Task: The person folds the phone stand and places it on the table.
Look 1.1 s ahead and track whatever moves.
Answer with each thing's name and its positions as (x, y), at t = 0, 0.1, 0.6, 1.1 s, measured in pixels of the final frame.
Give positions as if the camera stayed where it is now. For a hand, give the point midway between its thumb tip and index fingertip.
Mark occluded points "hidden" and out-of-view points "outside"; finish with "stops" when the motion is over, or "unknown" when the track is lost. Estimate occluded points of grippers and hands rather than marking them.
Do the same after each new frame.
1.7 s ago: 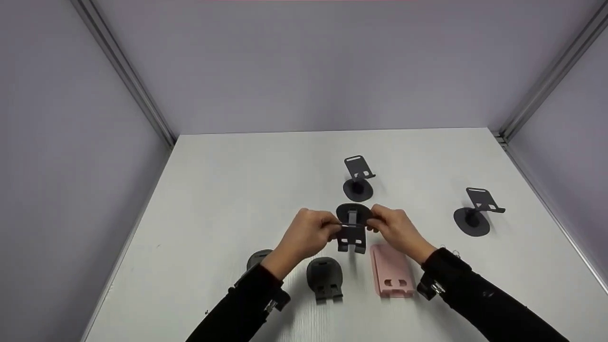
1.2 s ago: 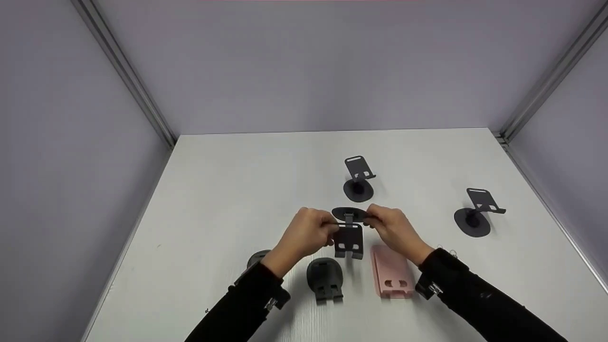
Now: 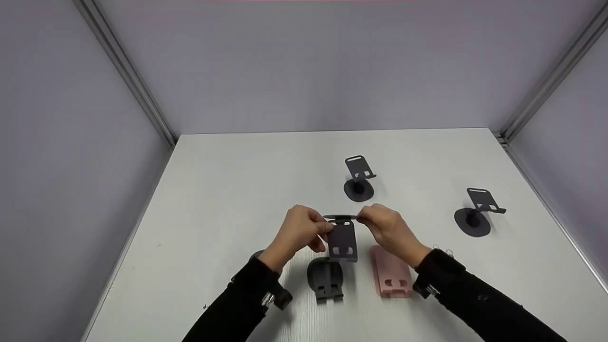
dark gray phone stand: (342, 237) (342, 237) (345, 234) (348, 224)
right hand: (357, 221) (357, 221) (360, 217) (367, 210)

